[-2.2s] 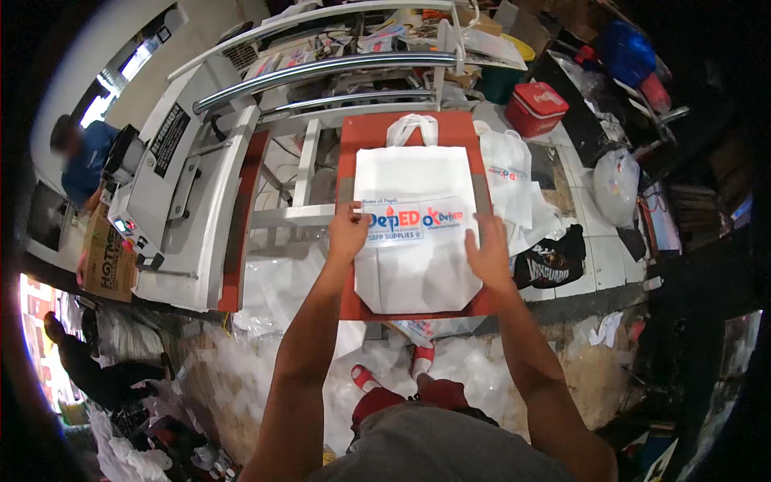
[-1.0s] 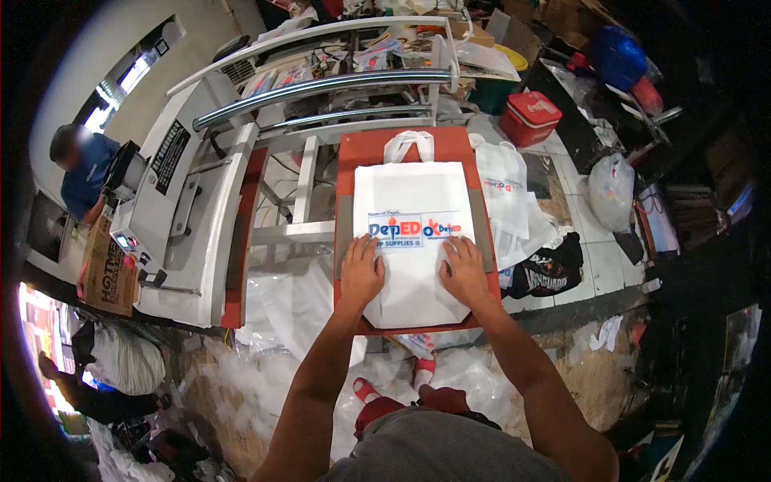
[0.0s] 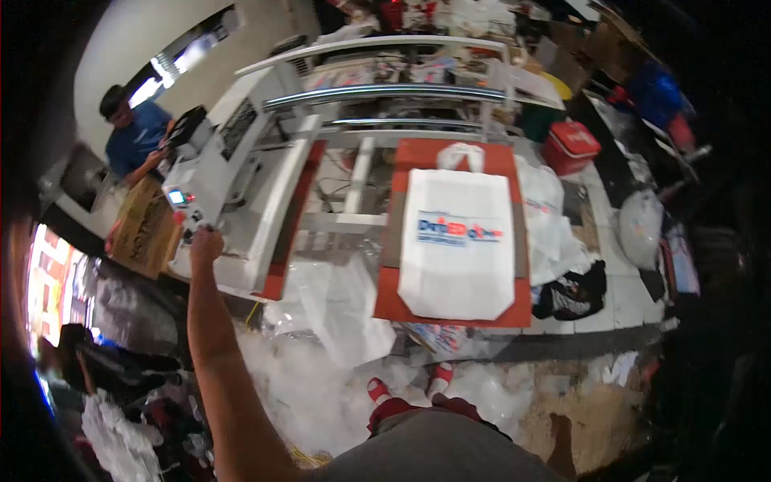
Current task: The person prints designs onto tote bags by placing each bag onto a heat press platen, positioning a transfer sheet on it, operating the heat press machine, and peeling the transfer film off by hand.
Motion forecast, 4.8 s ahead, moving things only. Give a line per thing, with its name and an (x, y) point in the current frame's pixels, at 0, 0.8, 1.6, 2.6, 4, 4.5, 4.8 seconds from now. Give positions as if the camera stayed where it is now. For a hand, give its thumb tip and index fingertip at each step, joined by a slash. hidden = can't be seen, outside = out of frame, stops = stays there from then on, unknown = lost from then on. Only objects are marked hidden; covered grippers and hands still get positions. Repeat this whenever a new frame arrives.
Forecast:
white heat press head: (235, 187) (304, 216) (449, 202) (495, 229) stops
clear transfer film: hidden (235, 230) (235, 230) (235, 230) (199, 260) (268, 349) hidden
left hand: (216, 234)/(211, 234) (262, 333)/(251, 320) (270, 418)/(272, 420) (187, 279)/(187, 277) (196, 278)/(196, 281) (257, 361)/(260, 362) (245, 386)/(247, 388)
right hand: (552, 412)/(554, 417) (344, 293)/(342, 279) (376, 257)/(397, 255) (341, 264)/(347, 254) (260, 255)/(273, 239) (341, 289)/(354, 287) (367, 319)/(388, 309)

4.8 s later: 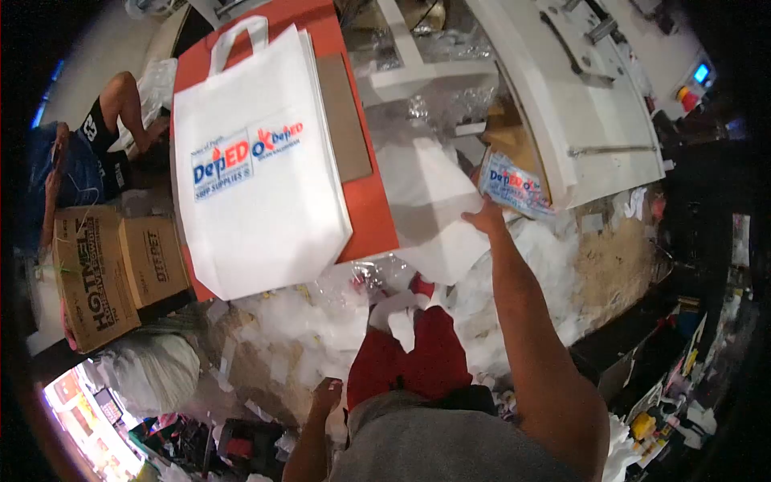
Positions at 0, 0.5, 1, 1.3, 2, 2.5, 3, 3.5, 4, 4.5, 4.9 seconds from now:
blank white tote bag: (428, 211) (407, 213) (411, 216) (410, 275) (432, 302) (438, 315) (424, 288) (423, 301) (421, 326) (403, 319) (410, 306)
left hand: (339, 378)/(339, 378) (374, 361)/(370, 357) (390, 284)/(387, 273) (377, 339)/(386, 333) (393, 328)/(390, 318) (371, 334)/(365, 324) (379, 337)/(385, 319) (375, 329)/(378, 313) (376, 337)/(382, 319) (354, 325)/(355, 311) (369, 332)/(367, 322)
right hand: (463, 209)/(481, 186) (447, 220)/(462, 210) (455, 239)/(465, 236) (472, 270)/(462, 273) (508, 250)/(466, 268) (517, 262)/(509, 238) (467, 265)/(466, 238) (483, 327)/(468, 309) (485, 360)/(469, 351) (470, 370)/(469, 367) (509, 226)/(521, 206)

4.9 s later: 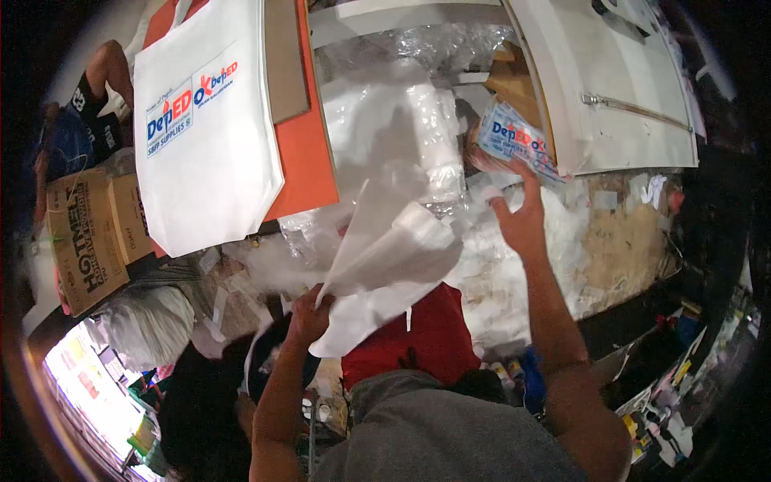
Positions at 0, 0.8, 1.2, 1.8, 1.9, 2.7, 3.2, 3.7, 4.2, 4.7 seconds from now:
blank white tote bag: (383, 268) (381, 263) (387, 274) (397, 263) (402, 258) (375, 157) (375, 154) (356, 176) (379, 281) (380, 342)
left hand: (329, 295)/(329, 283) (333, 289)/(335, 279) (336, 291)/(341, 279) (347, 297)/(349, 287) (352, 303)/(355, 291) (324, 179)/(316, 172) (324, 194)/(316, 182) (286, 217)/(292, 205) (330, 316)/(307, 296) (330, 299)/(321, 290)
right hand: (501, 186)/(517, 163) (439, 327)/(445, 317) (415, 382)/(406, 362) (497, 194)/(502, 180) (493, 192)/(497, 169) (487, 221)/(484, 218) (424, 202)/(442, 198) (458, 215)/(447, 222) (457, 302)/(472, 251) (415, 386)/(411, 334)

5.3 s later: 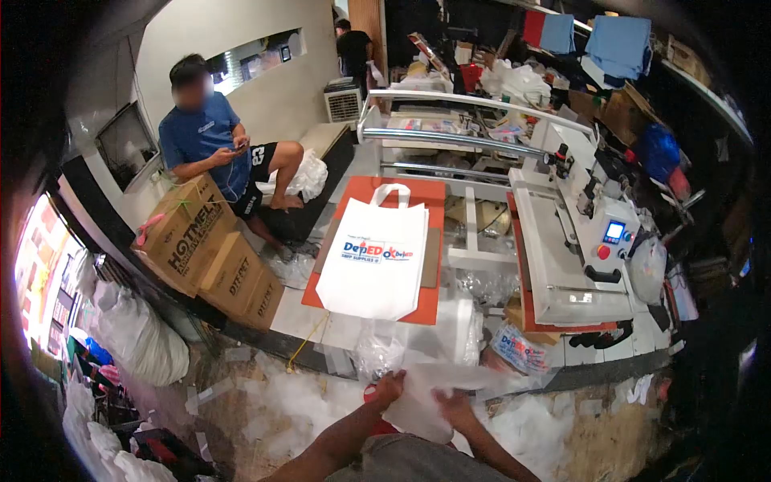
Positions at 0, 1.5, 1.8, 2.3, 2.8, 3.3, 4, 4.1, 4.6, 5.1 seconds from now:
blank white tote bag: (428, 395) (371, 183) (365, 153) (376, 257) (374, 253) (378, 259) stops
left hand: (400, 372)/(397, 374) (276, 145)/(269, 125) (303, 197)/(308, 180) (327, 264)/(331, 251) (334, 246)/(336, 230) (357, 241)/(355, 223) (287, 363)/(283, 354) (301, 397)/(298, 391) (367, 414)/(364, 417) (376, 419)/(373, 419)
right hand: (447, 382)/(443, 381) (488, 143)/(500, 141) (425, 201)/(424, 194) (414, 276)/(415, 267) (410, 244)/(415, 231) (393, 236)/(402, 219) (468, 304)/(466, 305) (486, 346)/(485, 345) (520, 349)/(529, 336) (509, 345)/(516, 330)

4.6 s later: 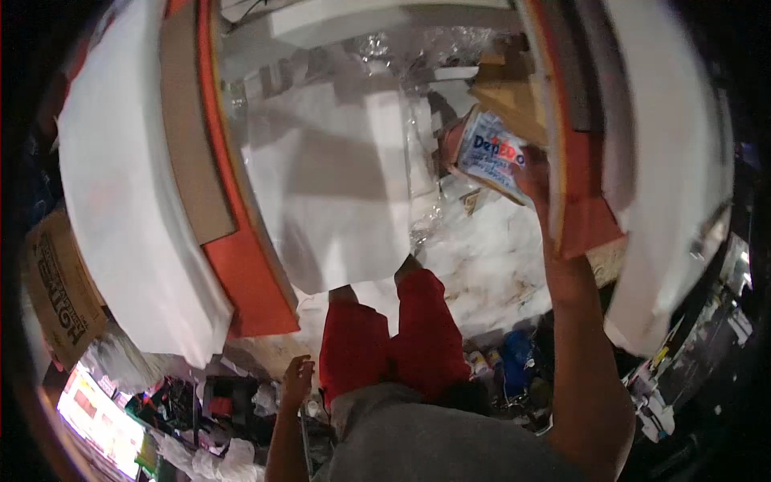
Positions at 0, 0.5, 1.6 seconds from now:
printed logo transfer sheet: (500, 154) (498, 152) (108, 325)
left hand: (309, 360)/(309, 355) (324, 355)/(321, 348) (85, 309)/(89, 304)
right hand: (511, 163)/(525, 141) (489, 155)/(498, 126) (270, 420)/(257, 384)

